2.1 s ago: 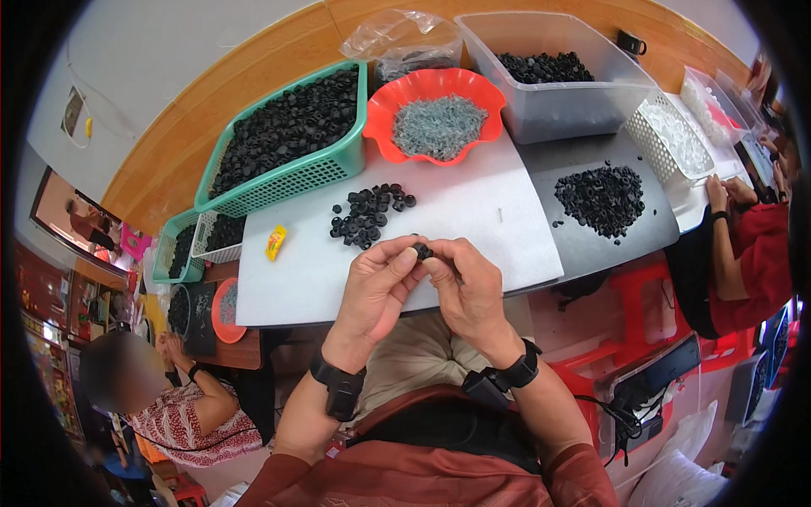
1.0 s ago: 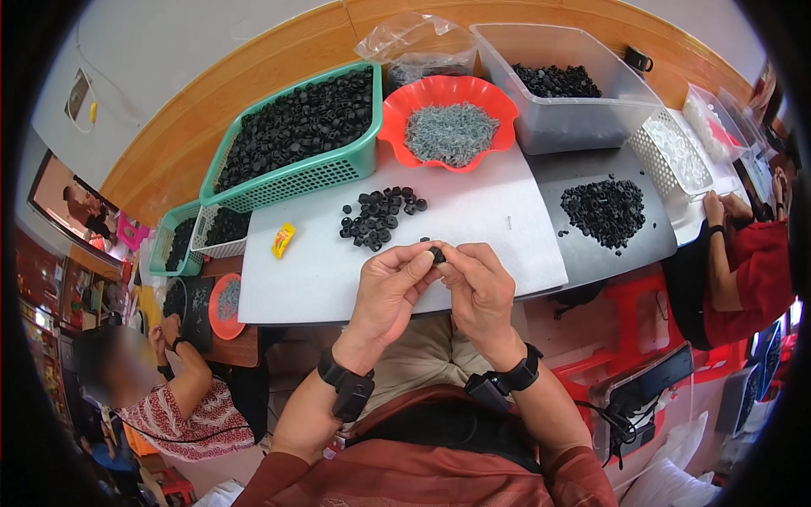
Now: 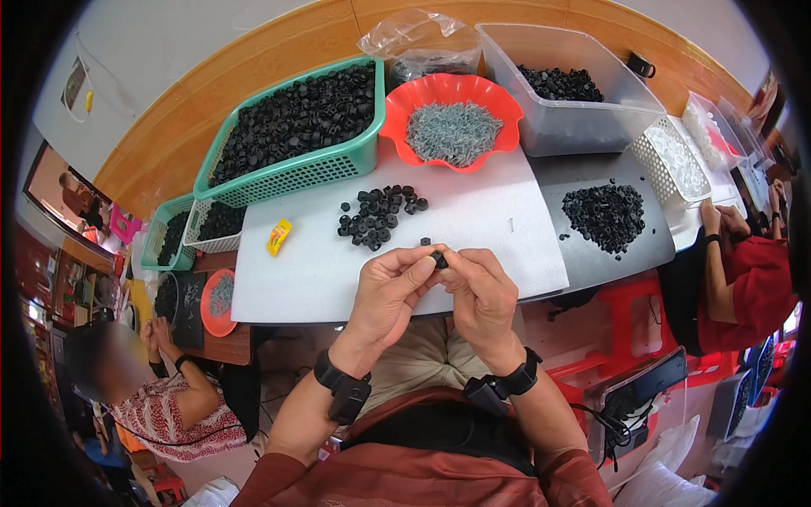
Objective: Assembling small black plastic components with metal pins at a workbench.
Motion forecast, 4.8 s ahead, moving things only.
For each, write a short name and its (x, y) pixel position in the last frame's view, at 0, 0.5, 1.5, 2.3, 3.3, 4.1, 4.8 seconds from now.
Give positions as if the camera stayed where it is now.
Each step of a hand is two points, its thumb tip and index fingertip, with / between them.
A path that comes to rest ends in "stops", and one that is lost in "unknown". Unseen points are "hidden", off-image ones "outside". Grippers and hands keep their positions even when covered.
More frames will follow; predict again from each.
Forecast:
left hand: (425, 262)/(436, 249) (426, 264)/(436, 251) (432, 263)/(444, 250) (433, 264)/(437, 253) (382, 177)/(375, 173) (384, 250)/(380, 235) (411, 273)/(408, 257)
right hand: (445, 271)/(447, 251) (447, 271)/(447, 251) (446, 263)/(454, 253) (440, 275)/(441, 249) (473, 306)/(478, 277) (489, 301)/(488, 284) (445, 253)/(442, 240)

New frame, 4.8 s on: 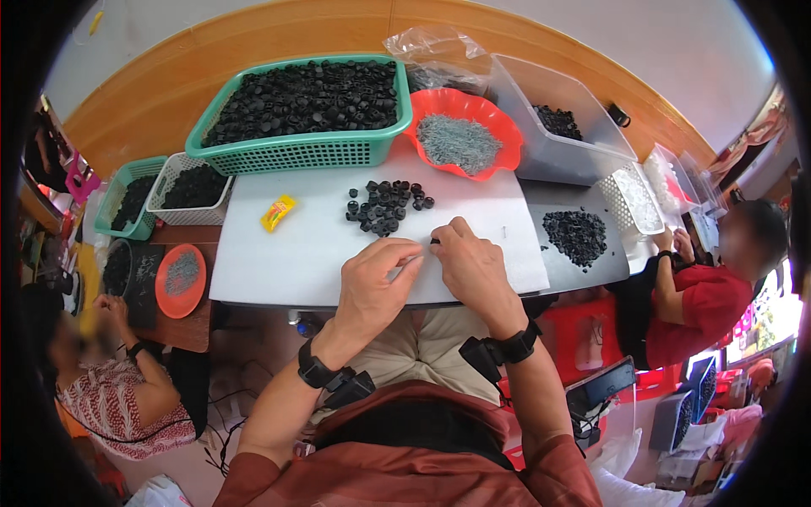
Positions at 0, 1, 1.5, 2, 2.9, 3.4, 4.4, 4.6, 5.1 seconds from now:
small black plastic insert: (435, 241) (449, 277) (448, 276) (437, 271) (465, 287) (472, 292) (488, 295) stops
small metal pin: (504, 232) (508, 228) (484, 246) (452, 270) (475, 287) (483, 290) hidden hidden hidden
left hand: (418, 264)/(417, 249) (446, 279)/(452, 273) (442, 280)/(450, 272) (430, 277)/(436, 267) (454, 289)/(462, 278) (462, 295)/(470, 284) (473, 289)/(478, 289) (474, 288)/(479, 279) (473, 285)/(483, 280)
right hand: (441, 251)/(439, 238) (513, 232)/(511, 221) (514, 240)/(516, 237) (455, 274)/(459, 266) (475, 287)/(483, 280) (480, 294)/(488, 287) stops

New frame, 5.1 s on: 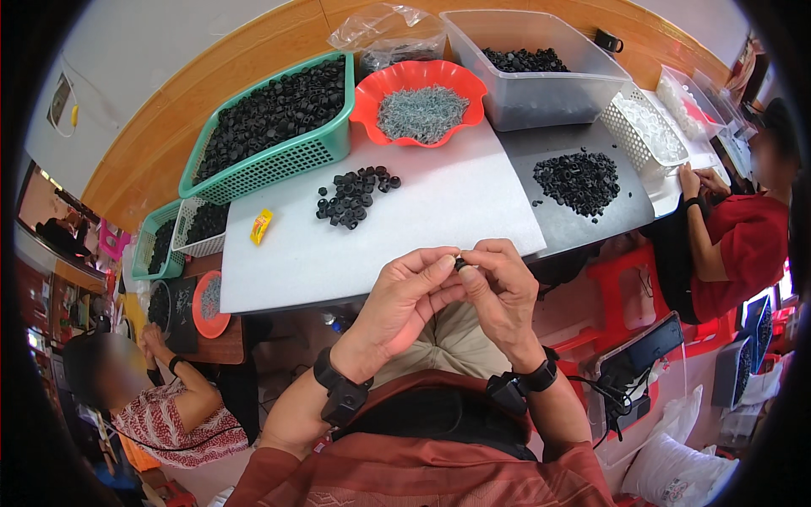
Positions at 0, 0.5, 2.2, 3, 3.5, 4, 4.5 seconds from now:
small black plastic insert: (460, 264) (458, 268) (476, 262) (468, 263) (457, 261) (438, 257) (426, 259)
small metal pin: hidden hidden (467, 259) (460, 260) (448, 259) (429, 255) hidden
round black plastic cap: hidden hidden (358, 232) (383, 235) (405, 247) (408, 249) (414, 254)
left hand: (443, 260)/(459, 252) (441, 260)/(454, 258) (357, 242)/(358, 227) (380, 244)/(385, 231) (394, 250)/(404, 234) (392, 250)/(407, 235) (398, 254)/(414, 241)
right hand: (460, 273)/(463, 255) (459, 275)/(462, 257) (473, 270)/(480, 256) (465, 272)/(470, 258) (454, 270)/(460, 254) (433, 268)/(443, 249) (425, 267)/(431, 249)

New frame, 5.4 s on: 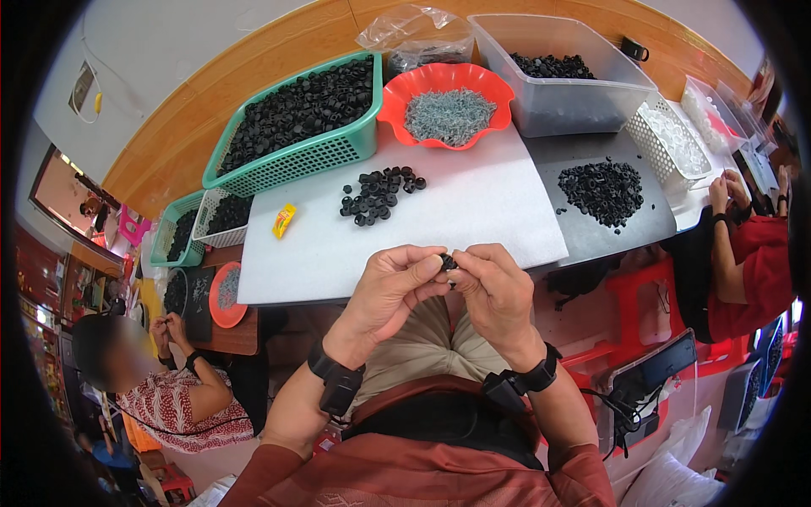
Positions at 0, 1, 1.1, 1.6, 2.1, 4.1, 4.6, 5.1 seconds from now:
round black plastic cap: (446, 262) (457, 271) (458, 272) (466, 275) (463, 280) hidden hidden hidden
left hand: (430, 260)/(443, 252) (446, 272)/(456, 261) (447, 274)/(457, 263) (455, 277)/(465, 268) (452, 277)/(453, 260) (369, 234)/(365, 217) (374, 237)/(369, 220) (383, 234)/(381, 219)
right hand: (450, 273)/(457, 256) (463, 278)/(465, 263) (463, 279)/(466, 263) (460, 282)/(472, 270) (458, 292)/(454, 262) (472, 270)/(471, 254) stops

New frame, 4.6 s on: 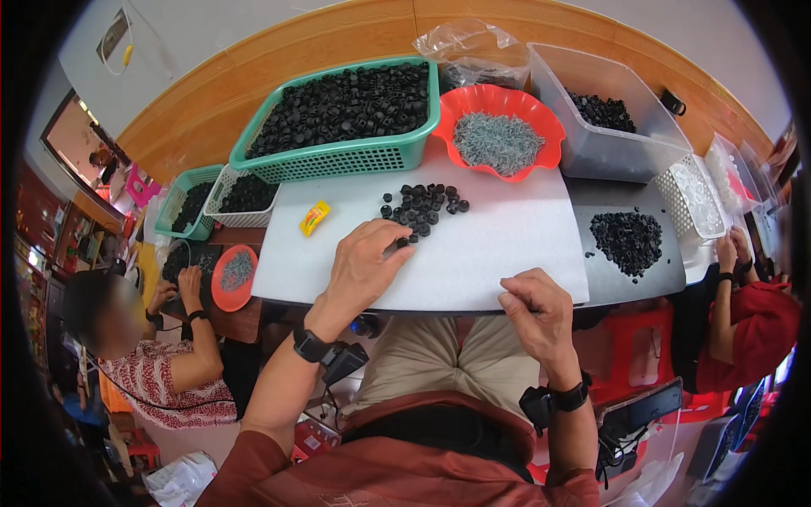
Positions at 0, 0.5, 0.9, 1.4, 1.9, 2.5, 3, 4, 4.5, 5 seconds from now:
small bunch of metal pins: hidden hidden hidden hidden hidden hidden hidden (519, 147) (530, 149) (536, 214)
left hand: (409, 252)/(406, 233) (418, 250)/(419, 234) (419, 254)/(425, 243) (422, 257)/(426, 248) stops
right hand: (503, 299)/(504, 285) (505, 297)/(504, 284) (509, 291)/(508, 278) (527, 189)/(529, 172) (517, 170)/(503, 142) (513, 159)/(508, 147) (515, 151)/(517, 140) (516, 149)/(520, 142) (529, 146)/(531, 137) (537, 214)/(538, 205)

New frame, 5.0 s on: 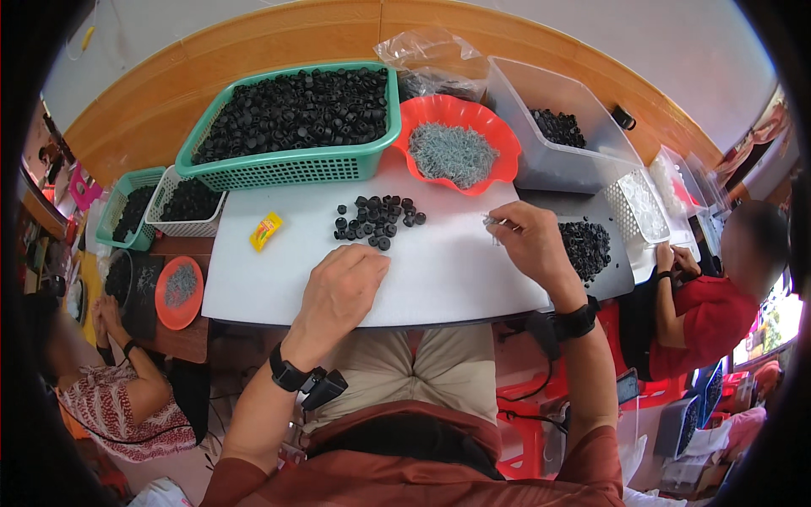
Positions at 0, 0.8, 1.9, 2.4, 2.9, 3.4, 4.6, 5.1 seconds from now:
small bunch of metal pins: (492, 226) (480, 240) (482, 239) (479, 240) stops
right hand: (493, 226)/(493, 218) (499, 249)/(493, 237) (506, 249)/(498, 244) (506, 251)/(495, 241) (503, 254)/(486, 242) (502, 254)/(484, 237) (501, 253)/(490, 239) (503, 254)/(492, 240)

